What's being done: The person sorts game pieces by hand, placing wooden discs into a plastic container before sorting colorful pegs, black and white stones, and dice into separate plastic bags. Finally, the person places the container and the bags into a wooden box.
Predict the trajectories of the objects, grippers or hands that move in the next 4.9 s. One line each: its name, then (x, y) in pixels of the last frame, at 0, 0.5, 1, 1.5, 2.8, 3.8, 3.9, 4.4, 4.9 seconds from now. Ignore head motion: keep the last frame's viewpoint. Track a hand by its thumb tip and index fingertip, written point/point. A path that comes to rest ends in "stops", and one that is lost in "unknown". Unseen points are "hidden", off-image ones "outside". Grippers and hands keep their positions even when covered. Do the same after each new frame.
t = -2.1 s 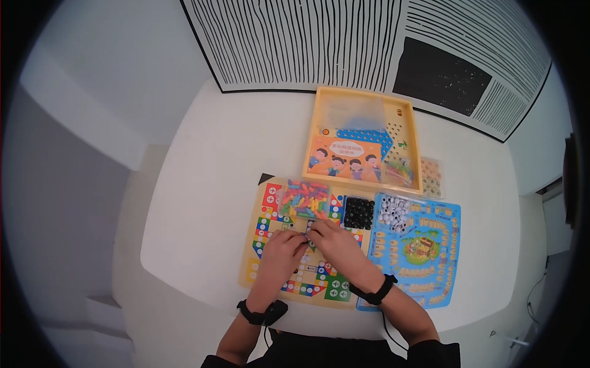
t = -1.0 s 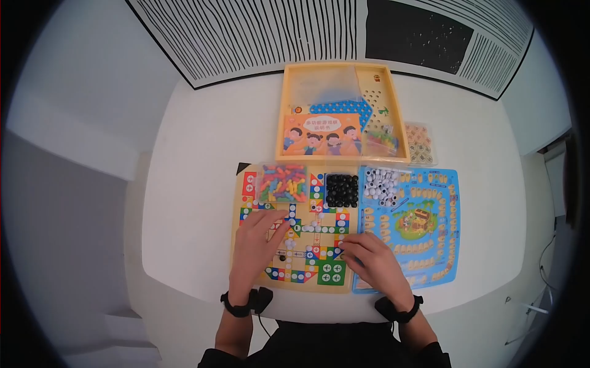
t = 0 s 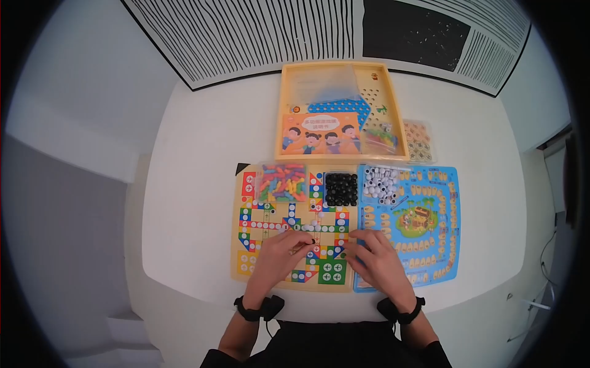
black stone: (313, 241) (336, 195) hidden hidden hidden hidden hidden hidden hidden
left hand: (312, 248)/(309, 241) (330, 200)/(330, 192) (280, 238)/(279, 230) (275, 226)/(273, 213) (303, 245)/(303, 233) (304, 250)/(303, 238) (307, 255)/(305, 237) (312, 258)/(312, 237) (307, 254)/(307, 245)
right hand: (350, 260)/(348, 246) (352, 260)/(350, 248) (321, 246)/(312, 236) (325, 250)/(324, 244) (330, 252)/(321, 242) (366, 237)/(362, 234) (381, 216)/(378, 213) (331, 260)/(332, 238) (324, 254)/(322, 247)

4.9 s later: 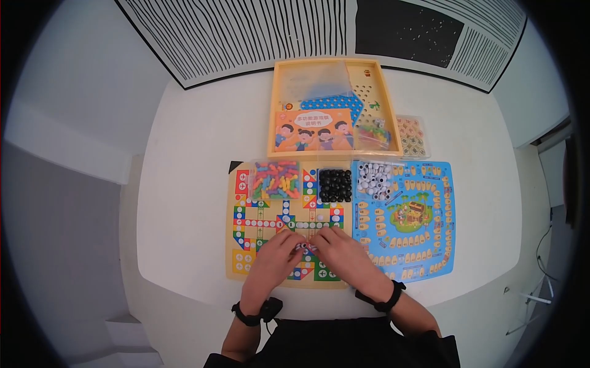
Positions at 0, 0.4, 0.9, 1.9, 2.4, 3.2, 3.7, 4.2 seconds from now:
left hand: (303, 251)/(302, 242) (302, 249)/(302, 241) (300, 248)/(299, 239) (355, 195)/(354, 177) (297, 259)/(294, 240) (312, 256)/(312, 241) (324, 254)/(326, 244) (324, 254)/(321, 250)
right hand: (320, 251)/(318, 243) (320, 253)/(316, 243) (382, 197)/(385, 185) (333, 257)/(338, 252) (362, 212)/(361, 201) (366, 218)/(365, 212) (326, 233)/(323, 218) (342, 240)/(337, 236)

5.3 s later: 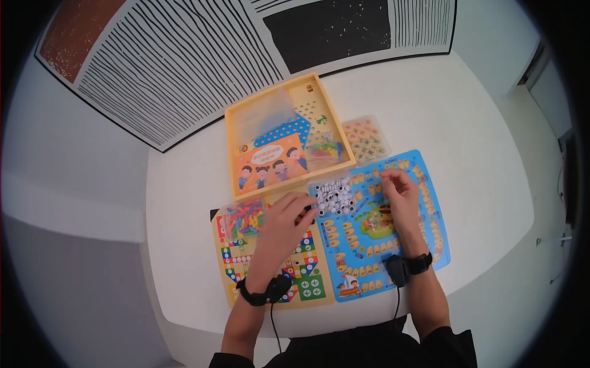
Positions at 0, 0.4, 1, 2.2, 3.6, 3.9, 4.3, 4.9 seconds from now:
left hand: (318, 213)/(314, 204) (302, 263)/(299, 254) (305, 212)/(306, 197) (277, 244)/(265, 218) (301, 231)/(294, 224) (300, 229)/(293, 222) (300, 229)/(292, 224) (304, 229)/(297, 224)
right hand: (382, 179)/(380, 176) (380, 180)/(377, 177) (383, 179)/(380, 176) (376, 183)/(374, 178) (372, 184)/(371, 181) (362, 189)/(360, 178) (331, 215)/(331, 208) (338, 227)/(336, 210)

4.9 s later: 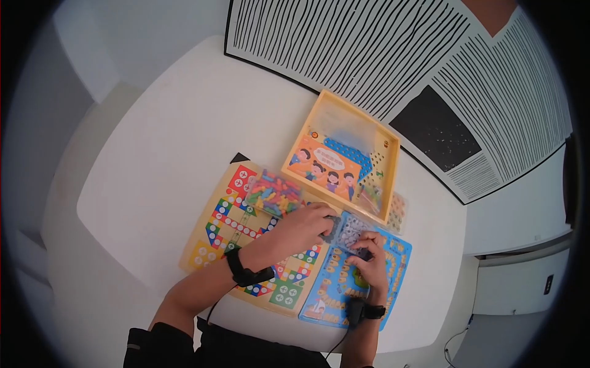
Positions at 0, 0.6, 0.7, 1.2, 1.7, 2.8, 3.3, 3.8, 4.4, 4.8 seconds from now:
clear box of colorful pegs: (275, 195) (275, 195) (275, 195) (275, 195) (279, 196) (282, 214) (264, 220) (261, 220) (265, 217) (292, 209)
left hand: (320, 243)/(320, 236) (320, 237)/(323, 223) (320, 236)/(323, 222) (316, 229)/(319, 208) (272, 199)/(270, 173) (264, 222)/(280, 202) (248, 252)/(261, 221) (247, 249)/(259, 219) (254, 243)/(262, 218) (278, 233)/(290, 205)
right hand: (344, 259)/(355, 247) (359, 242)/(367, 236) (358, 242)/(366, 235) (364, 243)/(372, 233) (369, 242)/(378, 230) stops

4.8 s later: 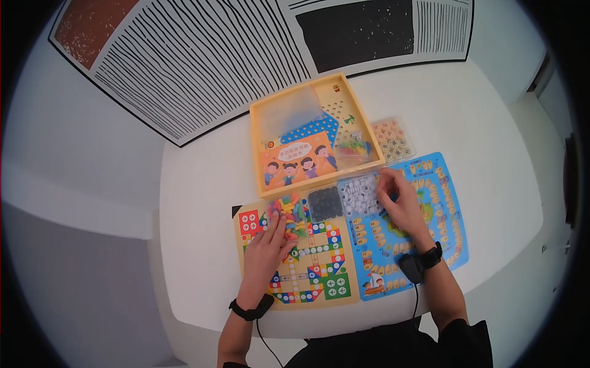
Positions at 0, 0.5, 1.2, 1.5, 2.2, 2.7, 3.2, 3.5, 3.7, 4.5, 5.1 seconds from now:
clear box of black stones: (325, 203) (325, 203) (325, 203) (323, 206) (355, 205) (362, 198) (359, 219) (354, 237) stops
clear box of white stones: (360, 196) (360, 196) (360, 196) (360, 196) (360, 196) (354, 199) (352, 222) (346, 238) stops
clear box of wooden discs: (392, 139) (392, 139) (392, 139) (392, 139) (392, 139) (392, 139) (392, 139) (392, 139) (392, 139) (402, 127) (287, 216)
left hand: (294, 243)/(281, 217) (282, 255)/(264, 218) (293, 244)/(269, 208) (275, 227)/(266, 206) (259, 222)/(262, 220) (264, 220)/(268, 219) (266, 222)/(269, 221) (274, 224)/(275, 223) (273, 223)/(274, 223) (275, 225)/(271, 218) (268, 221)/(265, 214)
right hand: (379, 191)/(378, 173) (381, 189)/(381, 171) (380, 193)/(381, 182) (332, 228)/(323, 204) (351, 234)/(343, 197) (364, 220)/(350, 190) (362, 238)/(352, 206) (361, 257)/(351, 222) (380, 229)/(372, 176) (409, 157)/(386, 114) (295, 243)/(276, 206)

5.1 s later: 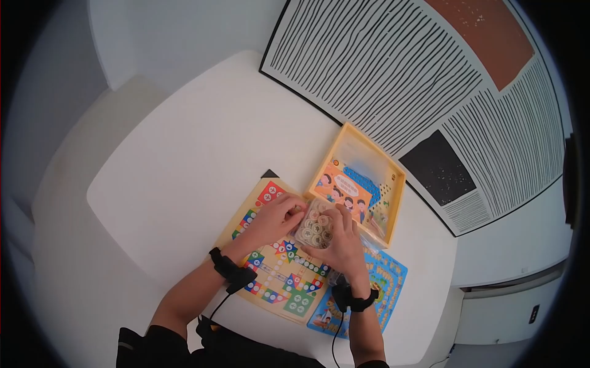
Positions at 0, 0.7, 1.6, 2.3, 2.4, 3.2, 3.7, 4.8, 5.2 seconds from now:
clear box of black stones: (350, 278) (350, 278) (350, 278) (343, 279) (341, 279) (345, 273) (372, 244) (364, 201) (364, 201)
clear box of white stones: (344, 275) (344, 275) (344, 275) (341, 268) (339, 268) (344, 265) (364, 240) (359, 206) (359, 206)
clear box of colorful pegs: (305, 236) (304, 241) (332, 194) stops
clear box of wooden discs: (317, 224) (314, 224) (340, 183) stops
left hand: (302, 215)/(302, 207) (308, 230)/(304, 209) (331, 184)/(335, 161) (324, 284)/(326, 259) (323, 281)/(324, 255) (338, 262)/(337, 245) (338, 239)/(340, 236) (342, 248)/(343, 248) (343, 249)/(343, 248)
right hand: (307, 250)/(326, 213) (324, 243)/(343, 221) (357, 222)/(370, 203) (336, 285)/(356, 266) (335, 284)/(355, 267) (331, 291)/(354, 267) (356, 261)/(375, 229) (379, 246)/(380, 237) (383, 248)/(384, 243)

